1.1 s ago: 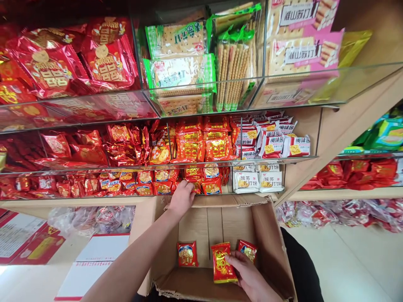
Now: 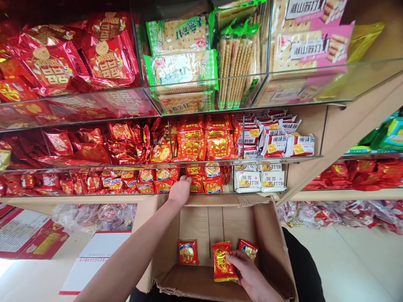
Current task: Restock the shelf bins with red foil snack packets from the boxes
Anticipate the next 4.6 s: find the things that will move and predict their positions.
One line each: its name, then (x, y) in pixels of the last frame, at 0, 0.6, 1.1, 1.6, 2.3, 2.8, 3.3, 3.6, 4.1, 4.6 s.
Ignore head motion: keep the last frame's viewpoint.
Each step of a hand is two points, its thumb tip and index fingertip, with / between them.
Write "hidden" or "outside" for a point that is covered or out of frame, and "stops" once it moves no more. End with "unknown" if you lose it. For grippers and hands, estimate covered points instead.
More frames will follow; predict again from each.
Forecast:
red and gold foil snack packet: (223, 262) (224, 262) (225, 261) (224, 263) (222, 265) (217, 251) (246, 192) (237, 180) (234, 172) (226, 171)
left hand: (189, 185)/(192, 182) (191, 190)/(193, 186) (190, 185)/(192, 184) (201, 207)/(204, 202) (224, 262)/(222, 259) (211, 244)/(211, 239) (171, 220)/(172, 215) (165, 213)/(159, 201) (164, 216)/(162, 204) (164, 215)/(162, 204)

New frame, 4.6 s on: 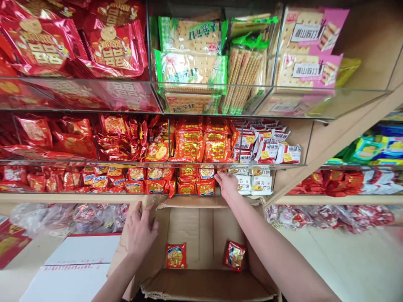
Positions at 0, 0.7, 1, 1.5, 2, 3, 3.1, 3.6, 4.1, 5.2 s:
red foil snack packet with blue label: (235, 256) (235, 256) (228, 266) (207, 262) (173, 247) (173, 245) (173, 244) (179, 240) (204, 222) (177, 216)
left hand: (154, 218)/(153, 206) (158, 221)/(157, 208) (156, 221)/(155, 209) (204, 267)/(206, 241) (174, 248)/(175, 243) (174, 247)/(174, 242) (174, 246)/(173, 242) (179, 245)/(180, 241) (201, 229)/(202, 224) (176, 218)/(171, 209)
right hand: (218, 171)/(225, 175) (226, 244)/(222, 240) (232, 265)/(228, 259) (207, 246)/(205, 237) (210, 173)/(214, 171) (206, 177)/(211, 169) (207, 178)/(210, 170) (207, 199)/(206, 197) (208, 230)/(206, 226) (206, 199)/(204, 192)

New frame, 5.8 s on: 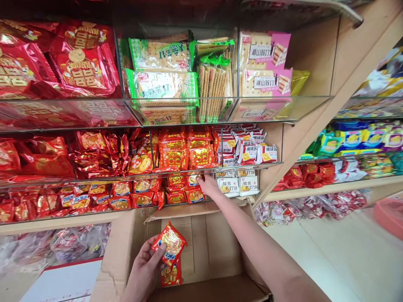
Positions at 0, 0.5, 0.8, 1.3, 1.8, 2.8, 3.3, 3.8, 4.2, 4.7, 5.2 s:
red foil snack packet with blue label: (169, 243) (171, 246) (172, 244) (210, 198) (211, 186) (209, 179) (207, 178) (210, 178) (215, 186) (218, 188) (212, 183)
left hand: (166, 244)/(163, 238) (166, 247)/(163, 239) (168, 246)/(166, 238) (182, 223)/(181, 213) (149, 223)/(149, 210) (190, 195)/(192, 180) (190, 194)/(192, 180) (190, 194)/(192, 180) (191, 194)/(192, 179) (203, 194)/(207, 180) (206, 190)/(204, 175)
right hand: (198, 177)/(201, 174) (198, 178)/(203, 177) (202, 185)/(203, 182) (210, 201)/(211, 202) (211, 186)/(212, 186) (207, 177)/(208, 178) (203, 177)/(205, 177) (207, 176)/(208, 177) (215, 190)/(217, 193) (217, 193)/(220, 194) (212, 187)/(213, 188)

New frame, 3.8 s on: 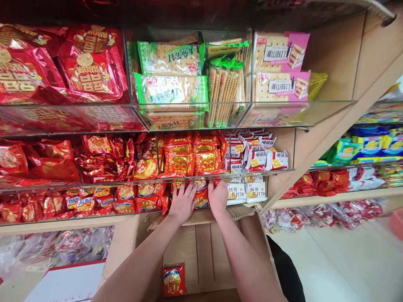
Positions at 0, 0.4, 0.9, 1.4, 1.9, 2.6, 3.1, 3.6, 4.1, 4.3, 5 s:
red foil snack packet with blue label: (216, 183) (222, 192) (226, 194) (218, 189) (218, 184) (213, 182) (212, 185) hidden hidden hidden hidden
left hand: (196, 199)/(197, 184) (196, 199)/(197, 184) (209, 200)/(213, 184) (212, 195)/(210, 179) (211, 195)/(207, 178) (197, 201)/(199, 183) (199, 201)/(198, 182) (183, 199)/(186, 200) (175, 210)/(181, 206) (157, 216)/(162, 210) (144, 208)/(143, 208)
right hand: (213, 181)/(215, 181) (222, 196)/(224, 199) (225, 200)/(227, 200) (219, 193)/(220, 193) (217, 182)/(216, 184) (216, 178)/(213, 181) (204, 199)/(208, 193) (204, 199)/(208, 199) (207, 210)/(205, 210) (193, 262)/(190, 264) (212, 290)/(208, 290)

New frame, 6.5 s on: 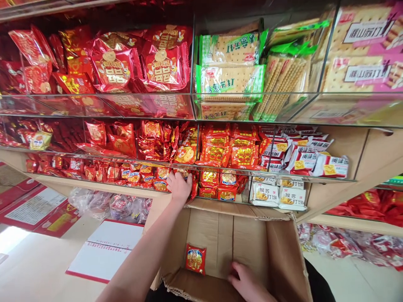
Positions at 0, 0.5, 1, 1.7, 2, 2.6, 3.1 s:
red foil snack packet with blue label: (195, 259) (193, 258) (215, 246) (225, 217) (227, 185) (226, 178) (229, 180)
left hand: (191, 174)/(184, 176) (185, 182)/(181, 178) (210, 224)/(210, 216) (223, 219)/(222, 209) (225, 181)/(219, 176) (221, 177)/(218, 177) (223, 183)/(222, 180)
right hand: (231, 276)/(228, 273) (197, 268)/(193, 249) (216, 242)/(217, 237) (234, 223)/(236, 209) (233, 191)/(235, 184) (235, 180)/(235, 182) (233, 184)/(237, 186)

